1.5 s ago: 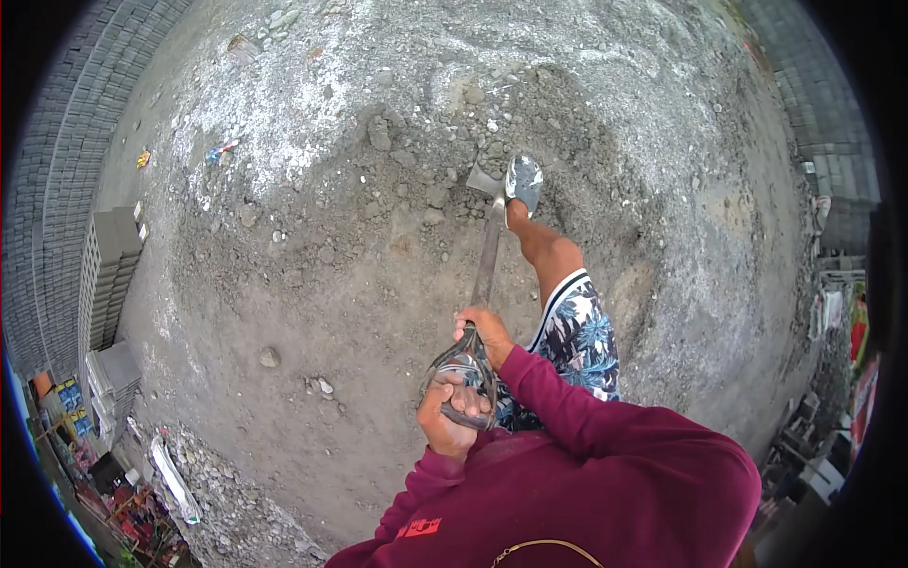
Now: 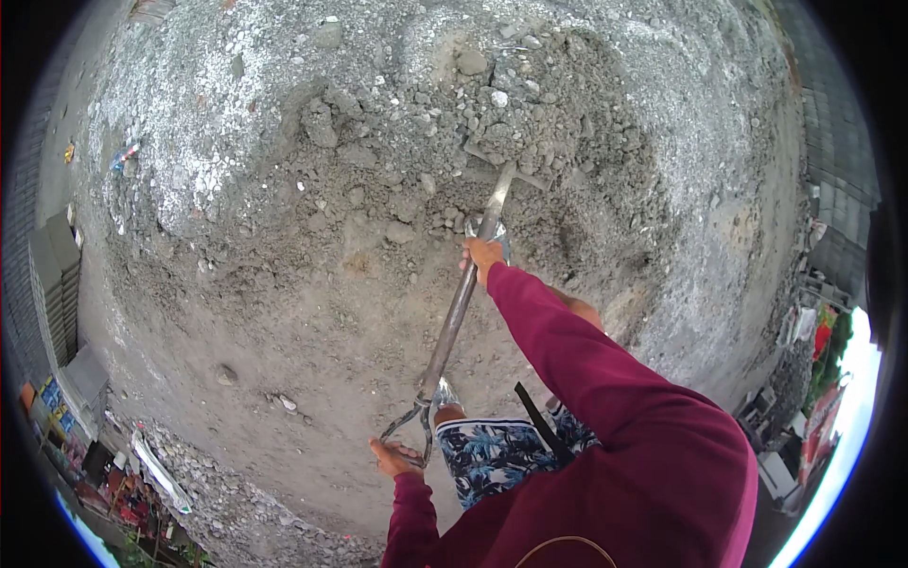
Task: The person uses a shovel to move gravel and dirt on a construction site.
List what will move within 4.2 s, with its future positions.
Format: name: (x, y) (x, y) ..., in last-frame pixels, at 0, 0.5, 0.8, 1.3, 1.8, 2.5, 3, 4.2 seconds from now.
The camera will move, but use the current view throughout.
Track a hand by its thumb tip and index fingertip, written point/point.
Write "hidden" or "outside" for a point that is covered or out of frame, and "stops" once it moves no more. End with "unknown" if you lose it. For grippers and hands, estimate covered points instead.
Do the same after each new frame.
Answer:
metal shovel with D-handle: (472, 270) (491, 276) (485, 371) (443, 494) (557, 552) (535, 544) (515, 509) (509, 324)
left hand: (370, 446)/(396, 453) (375, 433)/(402, 439) (346, 484)/(371, 487) outside (524, 564)/(508, 564) outside outside (399, 445)/(427, 443)
right hand: (467, 246)/(470, 249) (491, 225)/(495, 229) (497, 317)/(500, 314) (444, 475)/(443, 467) (572, 536)/(566, 532) (528, 516)/(522, 513) (487, 482)/(490, 481) (456, 343)/(453, 347)

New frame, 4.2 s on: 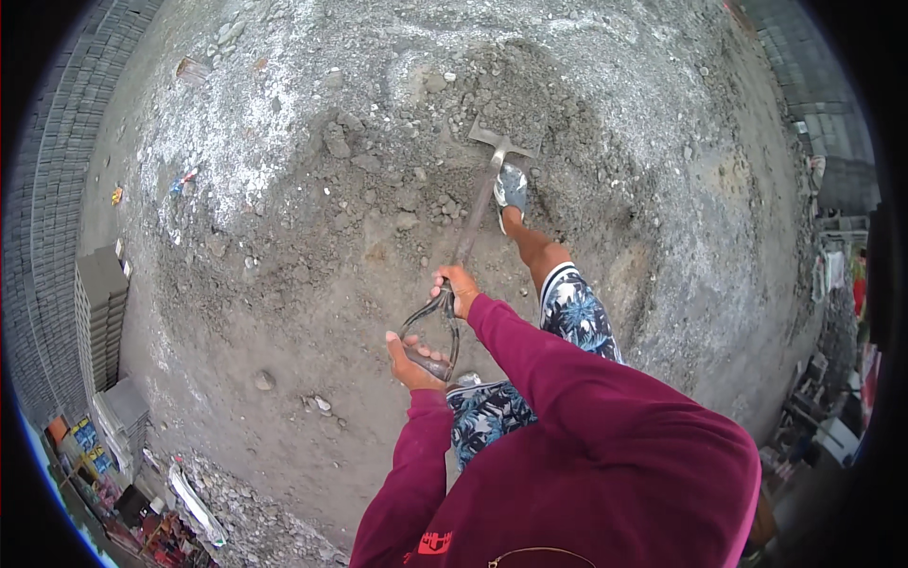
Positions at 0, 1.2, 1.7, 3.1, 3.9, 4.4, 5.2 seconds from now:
metal shovel with D-handle: (470, 234) (506, 179) (497, 289) (606, 534) (522, 390) (504, 328) (460, 324)
left hand: (390, 341)/(417, 345) (437, 320)/(464, 329) (363, 465)/(392, 467) (626, 556)/(617, 557) (487, 477)/(498, 472) (454, 455)/(471, 446) (381, 412)/(402, 410)
right hand: (438, 267)/(437, 273) (496, 166)/(501, 171) (475, 281)/(479, 283) (601, 504)/(598, 504) (499, 381)/(501, 381) (473, 372)/(474, 373) (423, 337)/(423, 340)

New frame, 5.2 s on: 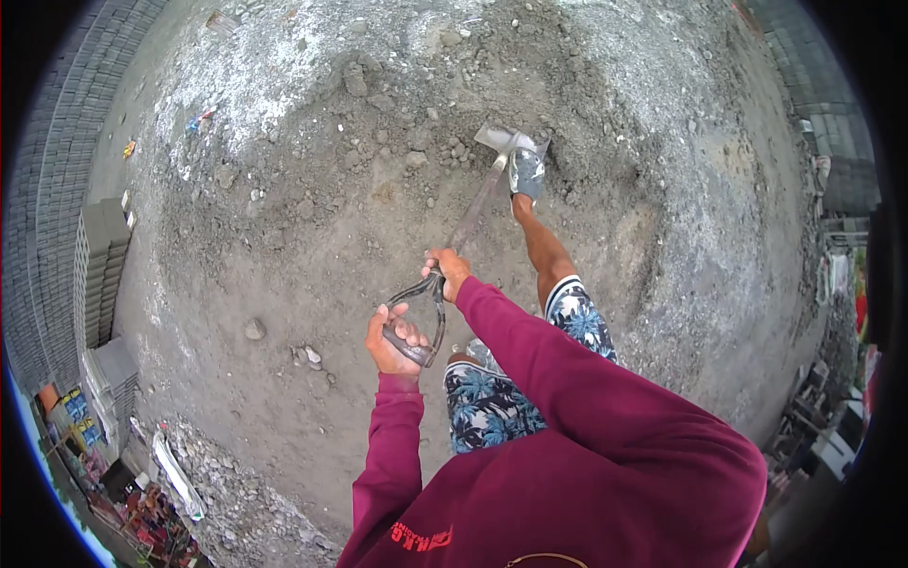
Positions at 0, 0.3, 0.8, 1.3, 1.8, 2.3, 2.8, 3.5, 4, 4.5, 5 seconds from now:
metal shovel with D-handle: (468, 224) (471, 221) (491, 226) (497, 330) (571, 284) (545, 210) (517, 225) (533, 214) (537, 201) (554, 277) (543, 449)
left hand: (375, 310)/(399, 309) (375, 319)/(404, 330) (396, 384)/(420, 391) (388, 477)/(411, 485) (492, 406)/(523, 416) (447, 293)/(478, 298) (426, 323)/(455, 329) (440, 368)/(462, 375) (422, 357)/(447, 366) (387, 411)/(411, 423) (404, 503)/(407, 510)
right hand: (428, 248)/(427, 253) (469, 205)/(472, 213) (478, 235)/(482, 240) (477, 326)/(481, 329) (535, 302)/(533, 306) (501, 232)/(498, 236) (482, 258)/(481, 261) (517, 220)/(519, 223) (519, 204)/(522, 209) (543, 252)/(545, 257) (548, 406)/(547, 407)

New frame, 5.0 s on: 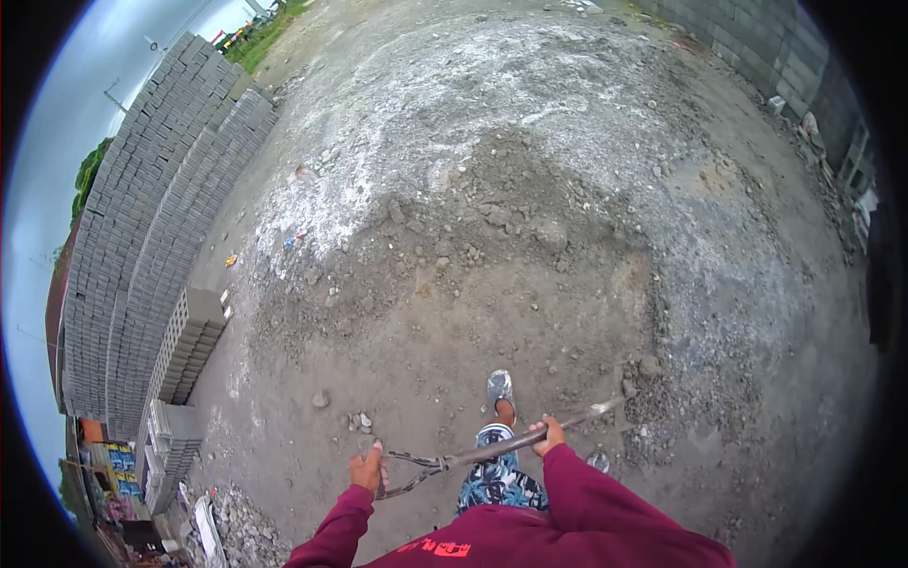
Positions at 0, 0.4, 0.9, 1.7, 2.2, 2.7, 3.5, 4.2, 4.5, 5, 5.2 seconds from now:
metal shovel with D-handle: (532, 437) (751, 536) (688, 513) (510, 378) (508, 344) (503, 312) (526, 290) (524, 398) (606, 484) outside (676, 559)
left hand: (382, 446)/(387, 464) (708, 503)/(692, 514) (700, 503)/(686, 506) (457, 462)/(472, 469) (444, 428)/(455, 436) (447, 387)/(460, 394) (461, 386)/(474, 392) (377, 486)/(389, 502) (450, 495)/(450, 510) outside (677, 520)/(660, 537)
right hand: (547, 413)/(547, 417) (752, 515)/(746, 519) (680, 495)/(675, 496) (505, 395)/(520, 395) (484, 401)/(486, 407) (487, 346)/(493, 355) (523, 285)/(527, 289) (517, 387)/(519, 393) (617, 461)/(614, 464) (703, 566)/outside (684, 543)/(681, 546)

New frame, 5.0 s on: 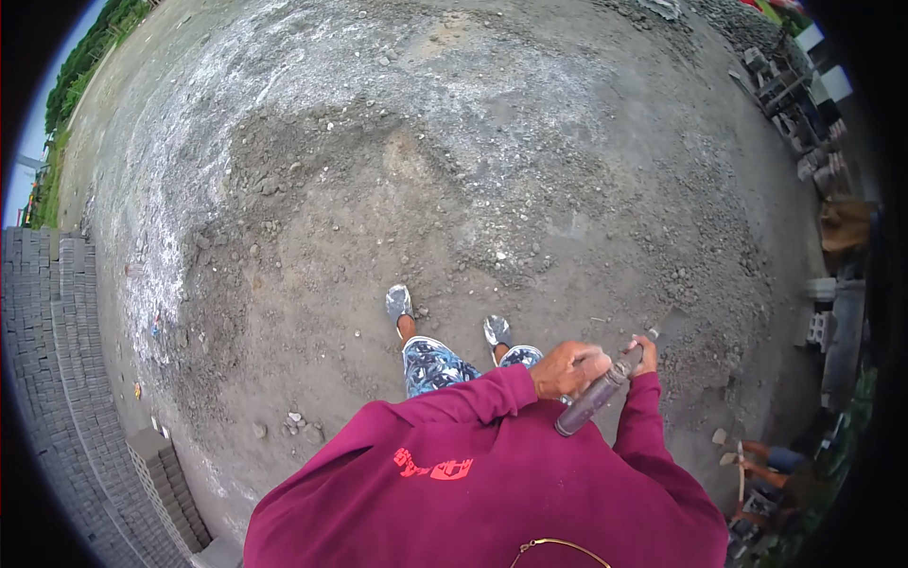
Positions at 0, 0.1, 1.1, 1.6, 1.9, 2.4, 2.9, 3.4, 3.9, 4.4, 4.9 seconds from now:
metal shovel with D-handle: (631, 358) (593, 341) (341, 234) (391, 125) (427, 98) (436, 32) (388, 14) (346, 8) (356, 12) (353, 18) (355, 35)
left hand: (597, 351)/(590, 373) (505, 292)/(512, 320) (339, 241)/(340, 246) (372, 143)/(380, 150) (410, 123)/(416, 131) (441, 48)/(447, 54) (400, 22)/(405, 25) (363, 17)/(365, 16) (377, 18)/(380, 17) (369, 28)/(373, 27) (371, 40)/(375, 39)
right hand: (638, 333)/(638, 336) (585, 322)/(586, 327) (476, 172)/(482, 181) (550, 78)/(553, 81) (554, 43)/(554, 45) outside outside outside outside outside outside

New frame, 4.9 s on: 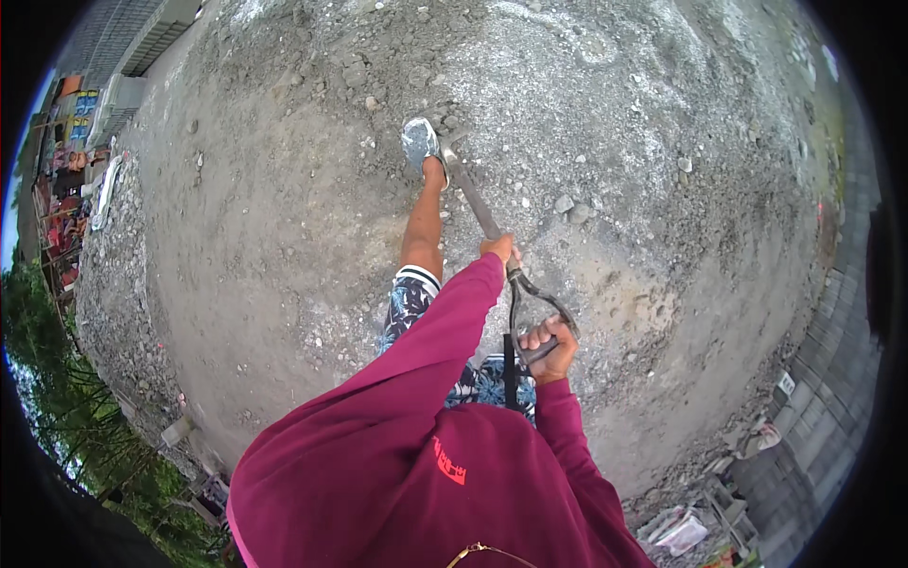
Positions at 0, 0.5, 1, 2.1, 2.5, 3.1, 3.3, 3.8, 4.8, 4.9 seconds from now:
metal shovel with D-handle: (484, 219) (477, 211) (479, 199) (470, 228) (515, 344) (323, 462) (287, 515) (366, 459) (463, 324) (473, 320)
left hand: (510, 236)/(512, 243) (506, 236)/(509, 242) (502, 244)/(503, 249) (472, 206)/(471, 212) (519, 327)/(520, 333) (319, 445)/(323, 444) (288, 498)/(294, 493) (384, 424)/(395, 423) (493, 324)/(496, 330) (505, 328)/(506, 334)
right hand: (553, 323)/(553, 329) (550, 316)/(547, 322) (561, 293)/(560, 295) (565, 371)/(559, 373) (636, 480)/(628, 487) (396, 471)/(405, 477) (292, 519)/(288, 507) (391, 522)/(392, 511) (515, 423)/(530, 397) (529, 426)/(543, 398)

